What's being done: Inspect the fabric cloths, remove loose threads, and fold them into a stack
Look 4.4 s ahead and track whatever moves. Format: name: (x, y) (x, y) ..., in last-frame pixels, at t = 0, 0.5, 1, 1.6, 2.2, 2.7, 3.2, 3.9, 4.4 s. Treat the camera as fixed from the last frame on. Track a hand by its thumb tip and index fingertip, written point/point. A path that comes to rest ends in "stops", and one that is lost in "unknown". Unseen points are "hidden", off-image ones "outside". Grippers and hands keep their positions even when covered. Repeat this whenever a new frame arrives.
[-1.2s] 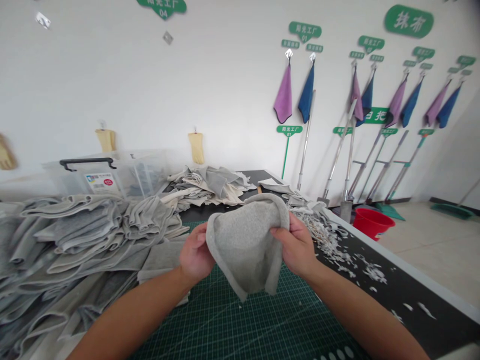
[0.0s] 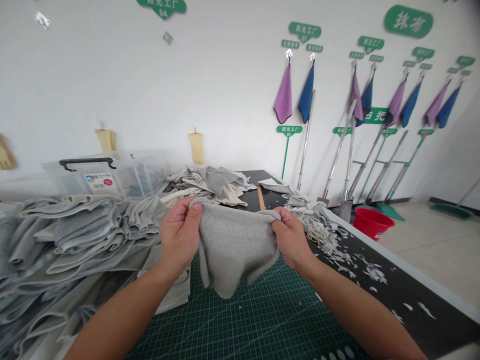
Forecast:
small gray cloth: (235, 243) (241, 230) (246, 260) (240, 247) (241, 253) (237, 250) (243, 243) (243, 239) (242, 246)
left hand: (200, 204)/(203, 201) (197, 205)/(205, 203) (200, 210)/(216, 212) (201, 205)/(205, 210) (227, 221)/(231, 210) (207, 204)/(208, 207) (211, 205)/(217, 201) (201, 203)/(207, 210) (202, 201)/(205, 207)
right hand: (273, 225)/(273, 224) (280, 215)/(270, 210) (289, 214)/(275, 211) (265, 219)/(261, 213) (262, 226)/(257, 211) (270, 235)/(267, 235) (266, 217)/(265, 222) (273, 209)/(272, 211) (273, 210)/(283, 208)

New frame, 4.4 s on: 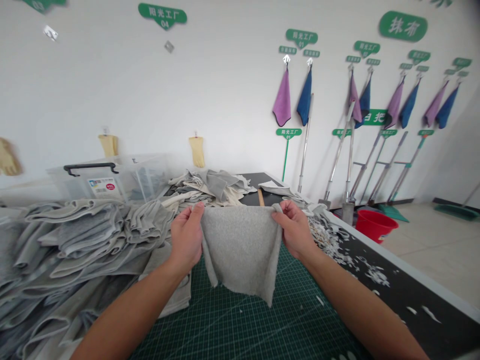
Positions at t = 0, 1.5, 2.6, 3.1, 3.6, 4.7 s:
small gray cloth: (241, 249) (252, 240) (191, 270) (154, 247) (157, 249) (152, 254)
left hand: (202, 204)/(205, 211) (228, 239)/(227, 200) (175, 312)/(172, 271) (148, 273)/(136, 258) (144, 297)/(143, 282) (237, 281)/(238, 265)
right hand: (272, 212)/(281, 211) (281, 198)/(280, 192) (193, 208)/(188, 206) (148, 204)/(146, 203) (170, 211)/(168, 213) (238, 222)/(236, 222)

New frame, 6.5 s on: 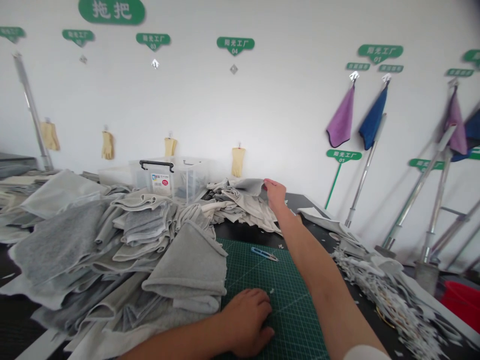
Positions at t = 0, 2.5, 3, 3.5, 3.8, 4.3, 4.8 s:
large gray cloth: (250, 187) (306, 273) (300, 294) (305, 288) (308, 298) (309, 307) (298, 283)
left hand: (273, 337)/(274, 316) (223, 192)/(222, 195) (219, 207)/(214, 207) (219, 206)/(219, 208) (222, 204)/(222, 206) (230, 201)/(228, 202) (223, 187)/(220, 188)
right hand: (267, 179)/(266, 178) (357, 179)/(351, 174) (324, 252)/(318, 246) (342, 261)/(345, 246) (352, 256)/(353, 247) (341, 273)/(346, 279) (345, 274)/(350, 274)

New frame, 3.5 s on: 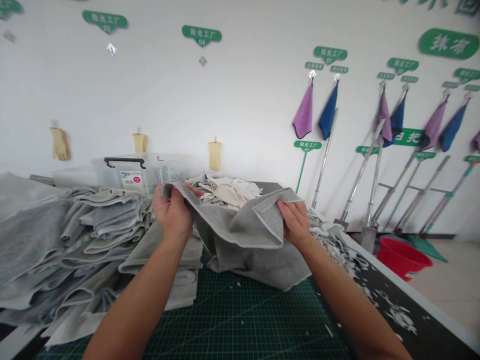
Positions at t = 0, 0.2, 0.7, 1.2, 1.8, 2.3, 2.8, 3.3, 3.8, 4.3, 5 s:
large gray cloth: (246, 235) (247, 241) (250, 247) (245, 236) (245, 226) (246, 229) (249, 228) (253, 268) (256, 296) (250, 276) (250, 298)
left hand: (179, 185)/(181, 187) (181, 182)/(183, 186) (187, 179)/(188, 181) (182, 170)/(181, 171) (178, 166)/(178, 168) (144, 171)/(148, 178) (134, 170)/(140, 173) (193, 180)/(197, 184) (219, 201)/(225, 206) (252, 222)/(255, 223) (261, 243)/(245, 252)
right hand: (277, 217)/(275, 205) (283, 213)/(280, 204) (278, 225)/(280, 229) (283, 227)/(287, 228) (297, 201)/(301, 201) (315, 221)/(328, 221) unknown

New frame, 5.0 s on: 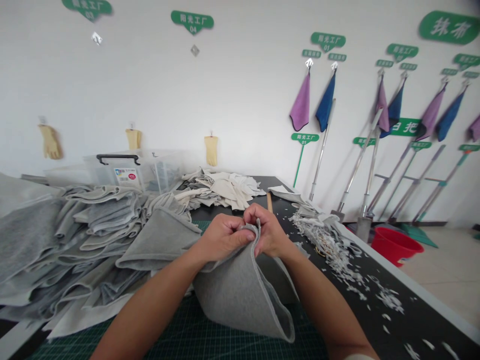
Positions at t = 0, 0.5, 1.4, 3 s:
large gray cloth: (242, 286) (240, 275) (252, 264) (246, 209)
left hand: (254, 234)/(238, 243) (252, 223)/(248, 232) (245, 244)/(246, 217) (199, 160)/(202, 165)
right hand: (253, 259)/(249, 224) (238, 237)/(236, 228) (248, 203)/(247, 210) (274, 123)/(285, 143)

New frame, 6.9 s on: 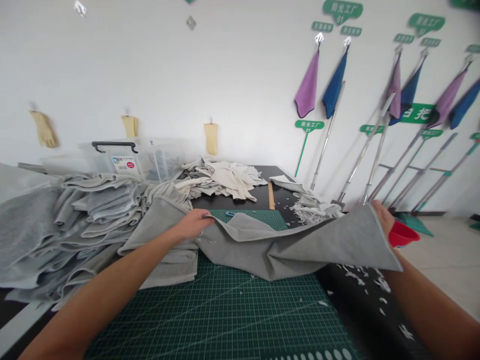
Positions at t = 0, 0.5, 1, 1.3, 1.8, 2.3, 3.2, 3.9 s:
large gray cloth: (285, 246) (284, 237) (281, 237) (278, 236) (277, 238) (273, 239) (271, 247) (268, 249)
blue utility knife: (232, 214) (224, 208) (219, 204) (229, 204) (229, 210) (228, 211) (234, 211) (238, 213)
left hand: (214, 219)/(213, 223) (222, 207)/(220, 208) (225, 205)/(224, 205) (233, 207)/(234, 206) (233, 210)/(233, 212) (233, 211)/(233, 212) (240, 212)/(242, 214) (243, 214)/(239, 215)

